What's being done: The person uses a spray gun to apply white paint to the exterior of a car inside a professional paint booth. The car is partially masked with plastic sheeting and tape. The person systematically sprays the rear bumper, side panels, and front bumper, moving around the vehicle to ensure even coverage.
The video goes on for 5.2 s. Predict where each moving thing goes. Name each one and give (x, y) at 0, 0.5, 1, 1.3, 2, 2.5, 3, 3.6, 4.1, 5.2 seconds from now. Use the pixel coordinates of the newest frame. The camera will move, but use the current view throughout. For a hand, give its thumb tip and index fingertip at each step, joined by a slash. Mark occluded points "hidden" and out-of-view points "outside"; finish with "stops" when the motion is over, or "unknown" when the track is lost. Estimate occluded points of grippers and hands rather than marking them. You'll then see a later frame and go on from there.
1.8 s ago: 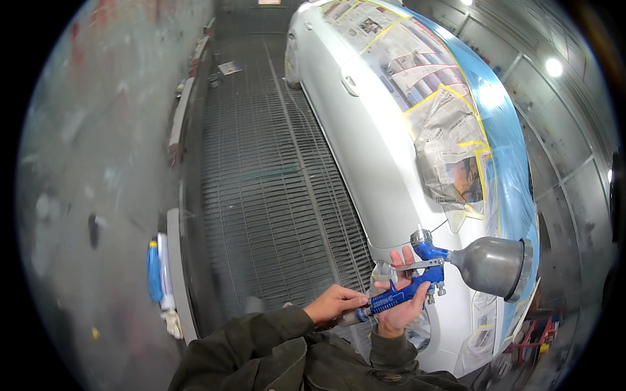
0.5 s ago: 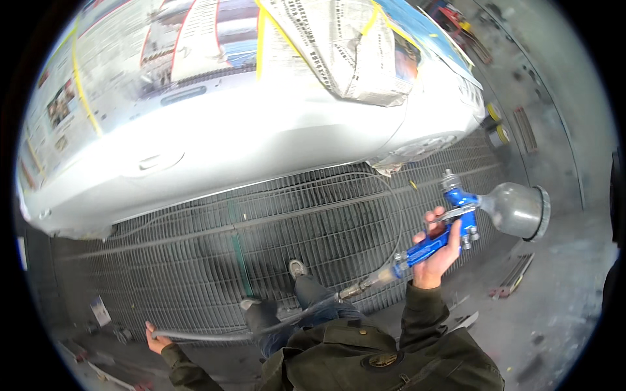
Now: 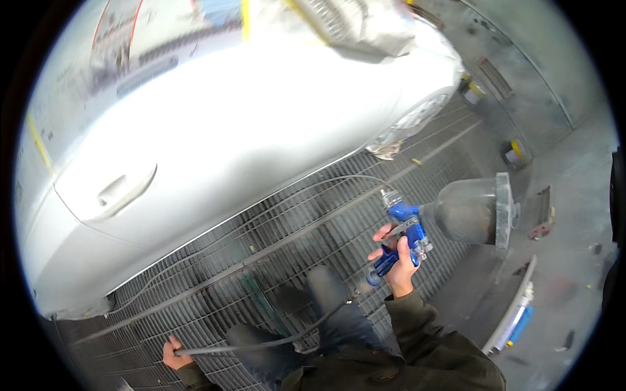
blue spray gun with gray paint cup: (411, 219) (285, 236) (209, 253) (241, 241) (335, 198) (378, 174) (305, 204) (192, 262) (287, 210) (315, 195)
gray air hose: (269, 344) (243, 315) (232, 334) (242, 327) (288, 285) (300, 265) (277, 297) (246, 334) (273, 303) (290, 300)
left hand: (169, 338)/(176, 353) (219, 309)/(218, 321) (220, 332)/(221, 345) (229, 325)/(228, 336) (255, 298)/(251, 301) (266, 291)/(263, 288) (247, 303)/(245, 312) (219, 345)/(223, 356) (242, 313)/(240, 322) (252, 308)/(247, 313)
right hand: (403, 236)/(392, 219) (282, 247)/(279, 242) (215, 266)/(210, 255) (242, 252)/(241, 248) (331, 206)/(330, 209) (369, 181)/(368, 183) (303, 217)/(304, 208) (204, 270)/(195, 255) (286, 223)/(285, 209) (313, 210)/(315, 201)

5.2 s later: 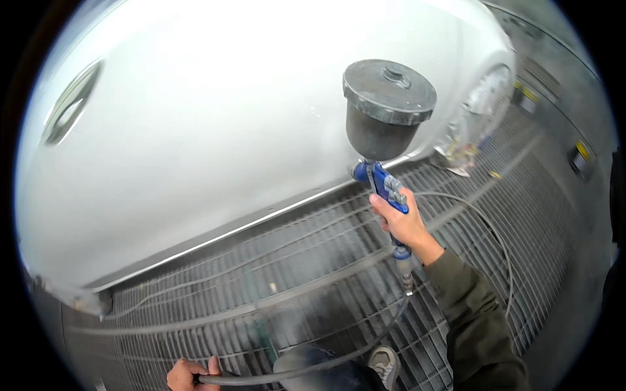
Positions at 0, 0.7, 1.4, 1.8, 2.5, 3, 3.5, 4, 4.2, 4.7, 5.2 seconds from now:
blue spray gun with gray paint cup: (374, 170) (123, 237) (443, 138) (487, 119) (131, 198) (157, 153) (475, 94) (490, 74) (480, 67) (378, 9) (497, 28)
gray air hose: (303, 371) outside (356, 362) (355, 330) outside outside (397, 359) (374, 355) (398, 379) (412, 388) (464, 350)
left hand: (215, 365)/(200, 369) outside (252, 364)/(237, 353) (229, 357)/(213, 342) outside outside (237, 365)/(221, 376) (223, 352)/(212, 373) (243, 382)/outside outside outside
right hand: (372, 198)/(376, 185) (136, 258)/(138, 229) (438, 160)/(443, 168) (476, 134)/(480, 136) (140, 240)/(156, 238) (164, 200)/(184, 204) (472, 119)/(476, 129) (483, 103)/(487, 109) (485, 106)/(486, 117) (402, 72)/(401, 85) (505, 60)/(505, 75)

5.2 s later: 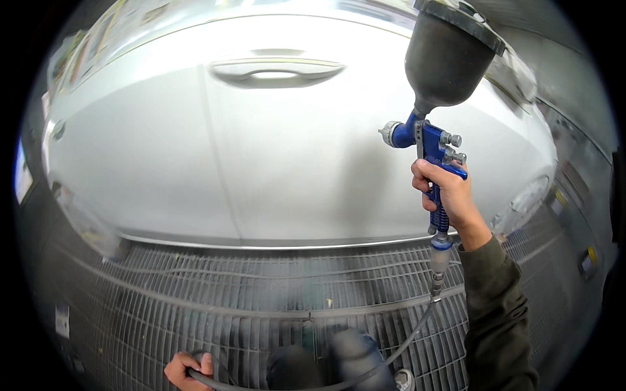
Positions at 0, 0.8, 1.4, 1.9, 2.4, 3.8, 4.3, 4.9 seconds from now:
blue spray gun with gray paint cup: (424, 129) (514, 164) (487, 133) (207, 47) (462, 103) (281, 21) (176, 2) (76, 81)
gray air hose: (337, 385) (410, 331) outside outside outside hidden hidden hidden
left hand: (203, 353)/(194, 371) (307, 316)/(293, 320) (183, 336)/(174, 354) outside outside unknown
right hand: (421, 160)/(422, 173) (508, 176)/(509, 183) (479, 167)/(482, 178) (196, 70)/(205, 84) (486, 122)/(470, 122) (261, 40)/(262, 52) (143, 26)/(161, 31) (63, 100)/(67, 100)

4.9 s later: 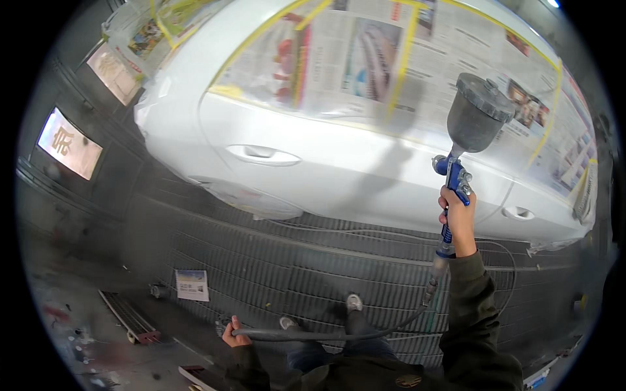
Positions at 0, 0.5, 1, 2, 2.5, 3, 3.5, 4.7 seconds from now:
blue spray gun with gray paint cup: (454, 166) (258, 118) (241, 141) (509, 221) (374, 192) (220, 175) (254, 192) (485, 250)
gray air hose: (333, 336) (213, 298) (215, 310) (321, 316) (258, 314) (221, 296) (242, 284) (357, 292)
left hand: (231, 318)/(237, 331) (136, 281)/(143, 283) (137, 285)/(140, 278) (265, 307)/(248, 312) (189, 285)/(188, 297) (160, 287)/(167, 293) (186, 278)/(191, 284) (299, 287)/(296, 284)
right hand: (444, 190)/(445, 188) (249, 146)/(266, 126) (237, 167)/(241, 150) (500, 233)/(506, 228) (357, 215)/(379, 206) (219, 198)/(229, 174) (253, 212)/(262, 192) (474, 253)/(474, 252)

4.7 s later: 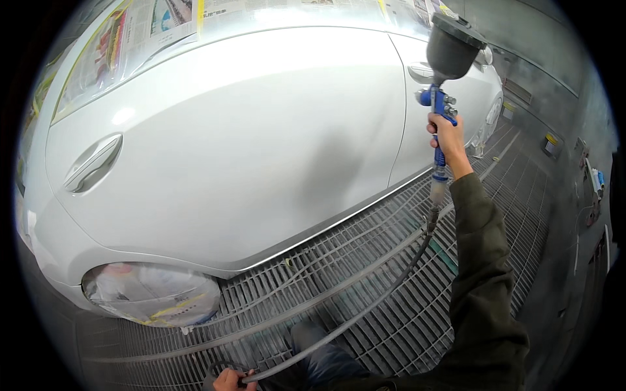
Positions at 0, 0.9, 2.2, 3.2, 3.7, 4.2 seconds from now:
blue spray gun with gray paint cup: (437, 96) (191, 178) (422, 139) (171, 277) (287, 232) (416, 176)
gray air hose: (347, 326) (253, 383) (342, 337) outside (286, 382) (341, 338)
left hand: (250, 376)/(243, 375) outside (248, 380)/(241, 375) outside (202, 382)/outside (264, 363)/(255, 369)
right hand: (432, 115)/(431, 118) (202, 215)/(205, 177) (416, 156)/(418, 159) (185, 298)/(176, 268) (286, 256)/(286, 242) (408, 192)/(410, 194)

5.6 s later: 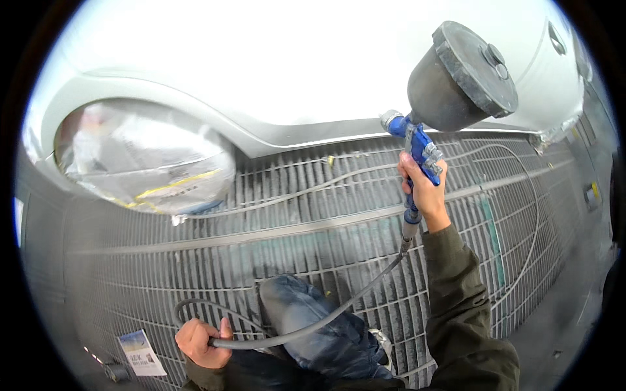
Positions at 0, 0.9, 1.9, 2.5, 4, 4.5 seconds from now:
blue spray gun with gray paint cup: (415, 131) (461, 144) (452, 168) (488, 166) (418, 176) (479, 162)
gray air hose: (318, 325) (347, 297) (345, 298) (357, 267) (329, 296) (393, 269)
left hand: (223, 323)/(211, 338) (264, 289)/(246, 298) (265, 285)/(249, 293) (274, 298)/(270, 279) (256, 286)/(240, 301) (322, 294)/(309, 298)
right hand: (405, 155)/(404, 164) (447, 161)/(446, 167) (441, 181)/(436, 187) (477, 168)/(475, 172) (409, 188)/(406, 194) (471, 170)/(469, 172)

